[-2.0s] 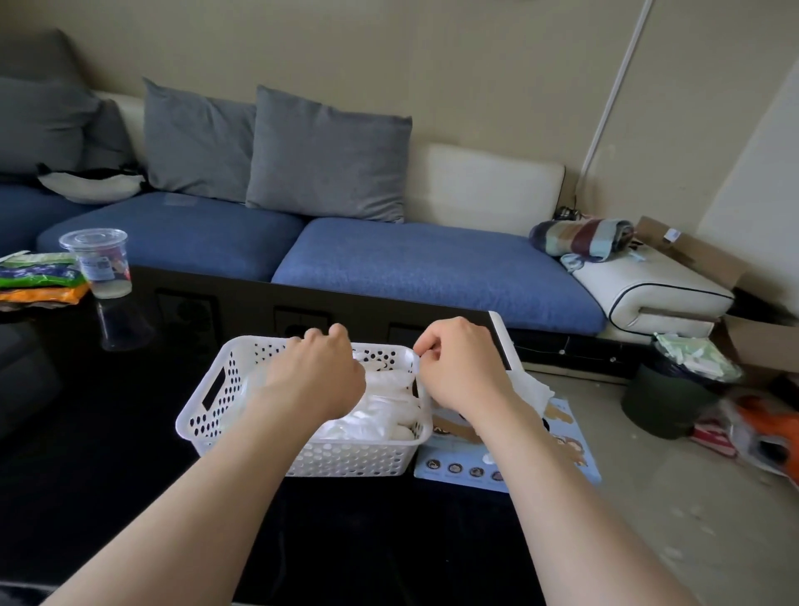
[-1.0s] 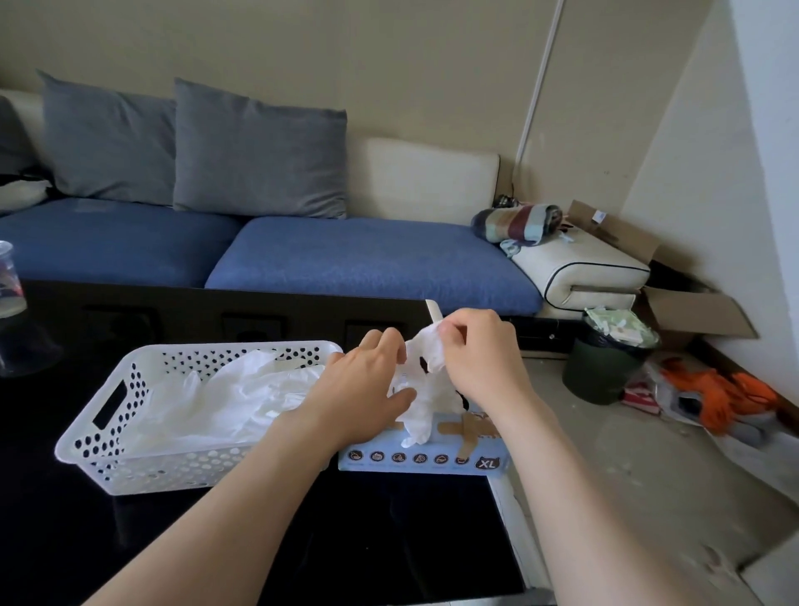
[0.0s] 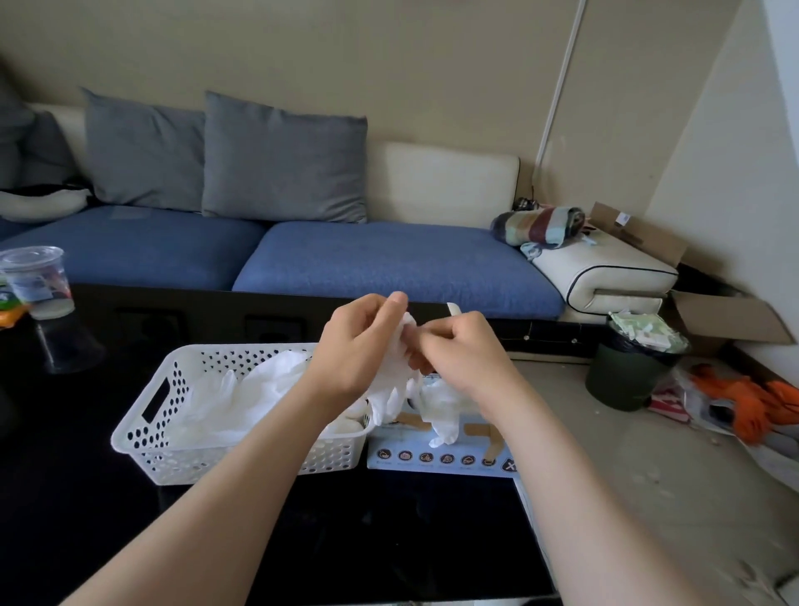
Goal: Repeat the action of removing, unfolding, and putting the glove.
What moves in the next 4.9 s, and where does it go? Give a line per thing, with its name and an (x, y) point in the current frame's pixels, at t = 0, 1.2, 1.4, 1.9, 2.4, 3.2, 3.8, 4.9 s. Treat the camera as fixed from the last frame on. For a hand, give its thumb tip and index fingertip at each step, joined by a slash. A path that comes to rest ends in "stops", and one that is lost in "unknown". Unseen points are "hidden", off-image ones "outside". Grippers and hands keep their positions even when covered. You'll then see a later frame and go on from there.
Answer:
white disposable glove: (395, 372) (342, 383) (314, 384) (310, 378) (283, 391) (292, 396) (298, 407) (267, 395)
left hand: (401, 297)/(399, 335) (290, 299)/(288, 323) (254, 305)/(255, 333) (249, 320)/(248, 318) (202, 373)/(234, 370) (282, 411)/(290, 372) (282, 387)/(293, 368) (389, 380)/(391, 372)
right hand: (405, 326)/(409, 364) (352, 348)/(360, 356) (338, 352)/(344, 355) (347, 346)/(350, 356) (314, 343)/(333, 339) (288, 442)/(294, 364) (310, 394)/(313, 403) (441, 383)/(440, 368)

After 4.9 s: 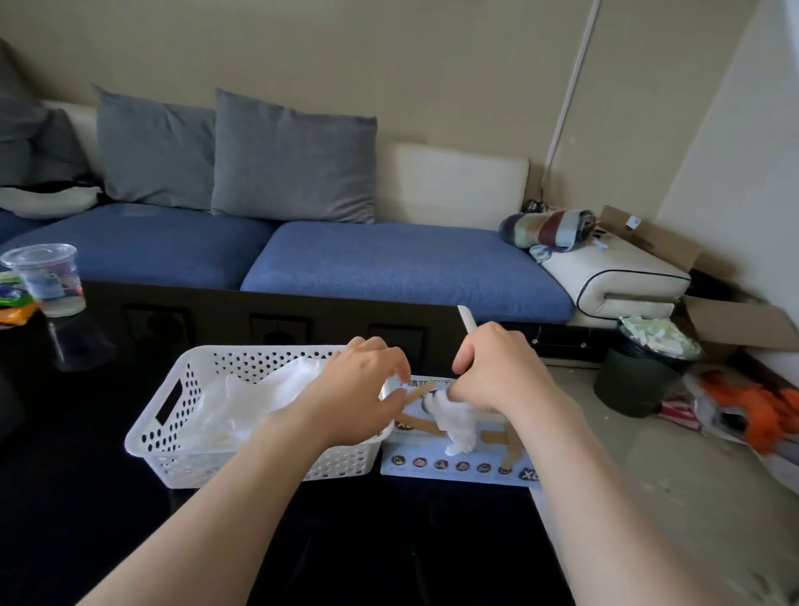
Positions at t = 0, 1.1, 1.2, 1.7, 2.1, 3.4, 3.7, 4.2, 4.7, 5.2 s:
white disposable glove: (452, 410) (473, 367) (474, 361) (498, 335) (483, 337) (340, 409) (346, 439) (295, 379) (261, 400) (244, 404)
left hand: (406, 386)/(408, 378) (450, 427)/(430, 388) (449, 428)/(428, 394) (446, 417)/(434, 385) (445, 342)/(454, 334) (353, 343)/(367, 334) (313, 352)/(317, 323) (267, 333)/(291, 331) (236, 377)/(248, 374) (220, 389)/(273, 385)
right hand: (459, 389)/(458, 374) (478, 326)/(482, 360) (483, 316)/(487, 351) (539, 279)/(521, 308) (521, 288)/(503, 299) (415, 382)/(382, 384) (396, 378)/(404, 381) (368, 319)/(370, 340) (318, 337)/(337, 346) (276, 420)/(284, 372)

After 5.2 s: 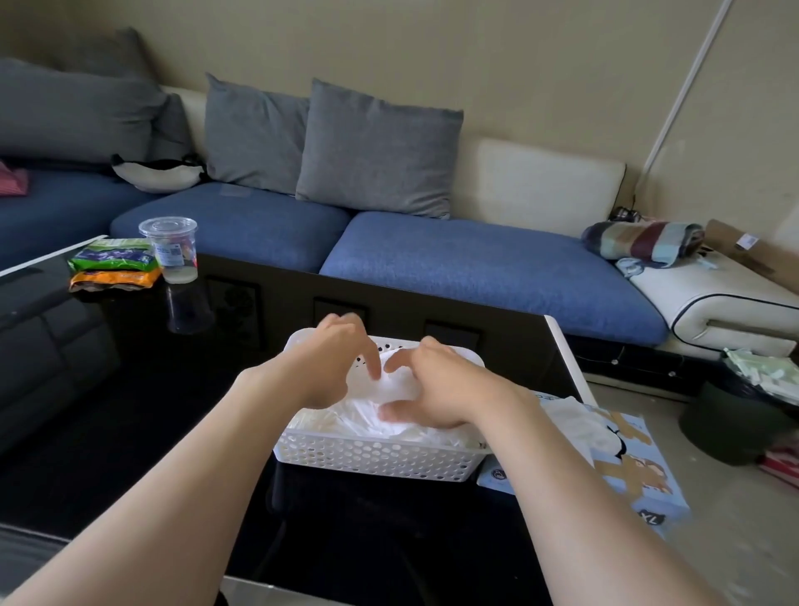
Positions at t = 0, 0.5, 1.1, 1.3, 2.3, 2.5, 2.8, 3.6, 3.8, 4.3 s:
white disposable glove: (378, 397) (389, 398) (406, 393) (428, 403) stops
white disposable glove: hidden hidden hidden hidden (559, 424) (566, 418) (576, 403) (623, 374) (635, 373) (606, 373)
left hand: (328, 374)/(376, 376) (355, 431)/(366, 384) (348, 390)/(382, 367) (381, 365)/(393, 362) (559, 443)/(548, 412) (557, 451)/(541, 421) (556, 450)/(543, 423) (557, 452)/(549, 426) (564, 442)/(555, 411) (584, 366)/(591, 393)
right hand: (382, 412)/(385, 364) (381, 439)/(399, 367) (386, 422)/(422, 383) (427, 364)/(441, 352) (577, 423)/(577, 427) (602, 397)/(591, 411) (603, 363)/(593, 378) (686, 328)/(654, 339) (696, 328)/(669, 336) (621, 355)/(631, 357)

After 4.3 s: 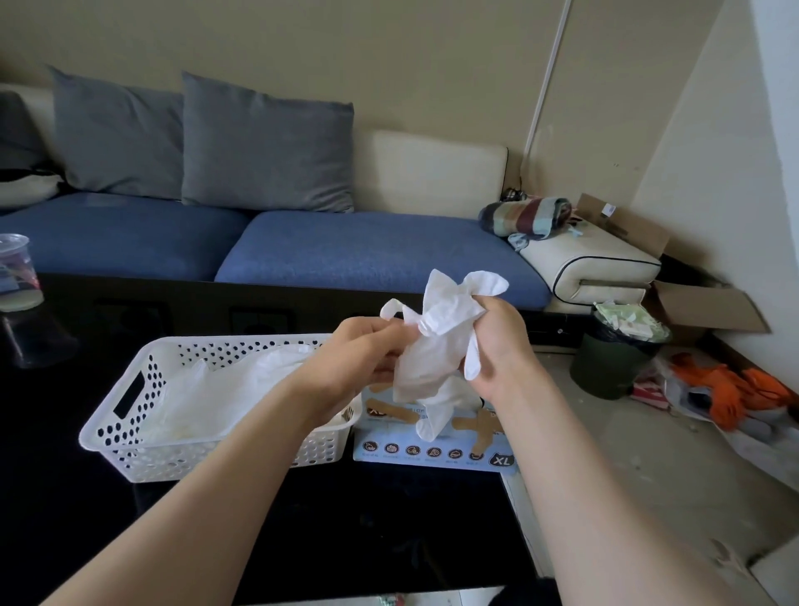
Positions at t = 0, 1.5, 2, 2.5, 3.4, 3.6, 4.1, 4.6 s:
white disposable glove: (439, 335) (363, 387) (335, 381) (304, 373) (267, 394) (276, 393) (293, 391) (272, 385)
left hand: (415, 331)/(425, 354) (357, 326)/(351, 349) (281, 299)/(280, 344) (224, 319)/(232, 344) (194, 356)/(173, 346) (221, 360)/(227, 342) (269, 401)/(263, 363) (272, 406)/(252, 358)
right hand: (458, 317)/(458, 317) (362, 356)/(361, 365) (347, 372)/(340, 376) (322, 340)/(331, 346) (273, 385)/(306, 374) (287, 405)/(298, 395) (328, 384)/(301, 387) (252, 389)/(245, 350)

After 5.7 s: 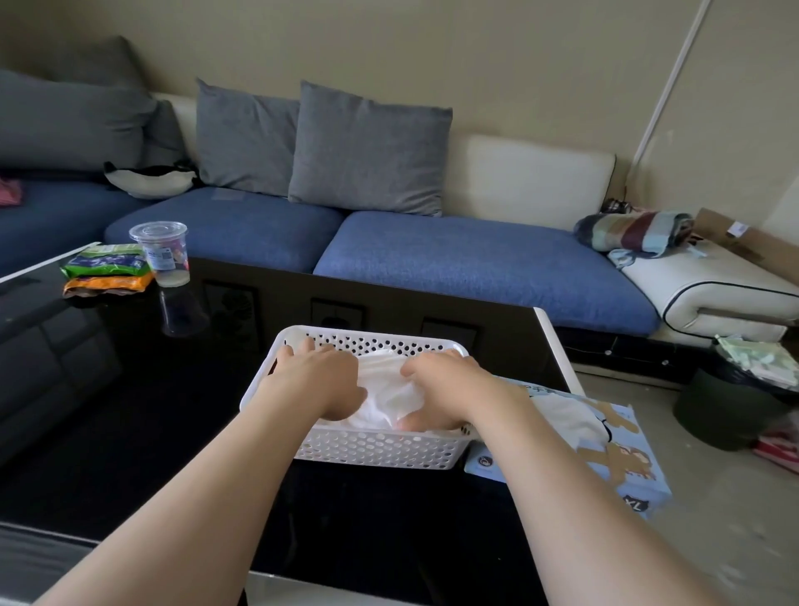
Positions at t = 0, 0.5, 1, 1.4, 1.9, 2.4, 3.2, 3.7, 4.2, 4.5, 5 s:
white disposable glove: (382, 391) (347, 386) (347, 386) (347, 386) (347, 386) (347, 386) (347, 386) (347, 386) (347, 386) (347, 386) hidden
white disposable glove: (569, 419) (569, 419) (568, 430) (565, 412) (567, 396) (593, 366) (548, 370) (549, 343) (540, 347) (546, 372) (506, 403)
left hand: (360, 387)/(346, 384) (446, 365)/(449, 370) (526, 423)/(524, 399) (516, 442)/(517, 411) (520, 442)/(518, 415) (541, 415)/(523, 404) (481, 339)/(483, 343) (558, 362)/(544, 312) (483, 316)/(509, 321) (490, 317)/(511, 329) (479, 294)/(505, 321)
right hand: (393, 423)/(403, 375) (550, 383)/(539, 365) (553, 404)/(553, 402) (570, 372)/(567, 386) (574, 332)/(575, 368) (634, 294)/(610, 317) (561, 325)/(560, 333) (565, 344)/(552, 327) (551, 311)/(566, 352) (535, 307)/(545, 341) (514, 370)/(493, 369)

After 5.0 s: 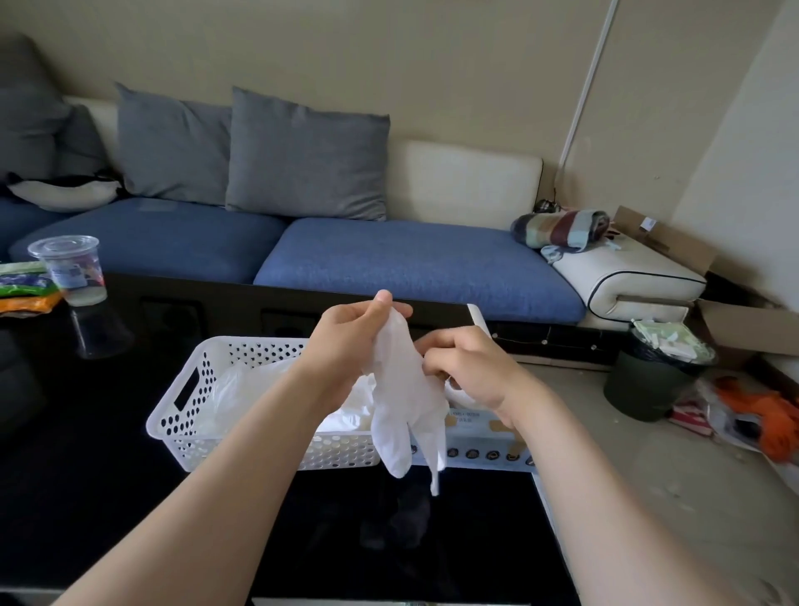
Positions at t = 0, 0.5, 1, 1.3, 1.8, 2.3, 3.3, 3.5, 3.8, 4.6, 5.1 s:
white disposable glove: (406, 394) (412, 381) (396, 381) (357, 373) (323, 389) (304, 392) (315, 397) (276, 393) stops
white disposable glove: hidden hidden hidden hidden hidden (433, 387) (433, 387) (433, 387) (433, 387) (449, 399) (459, 390)
left hand: (386, 292)/(412, 317) (368, 305)/(365, 347) (334, 292)/(318, 333) (287, 302)/(286, 325) (245, 337)/(239, 347) (209, 370)/(212, 350) (284, 390)/(279, 378) (303, 360)/(305, 359) (387, 367)/(385, 372) (445, 441)/(424, 392) (451, 446)/(420, 401)
right hand: (422, 362)/(402, 363) (413, 349)/(424, 333) (402, 360)/(408, 362) (387, 333)/(385, 351) (352, 342)/(367, 359) (329, 348)/(345, 327) (305, 429)/(329, 389) (326, 367)/(340, 353) (475, 375)/(477, 361) (458, 397)/(458, 406) (480, 362)/(477, 381)

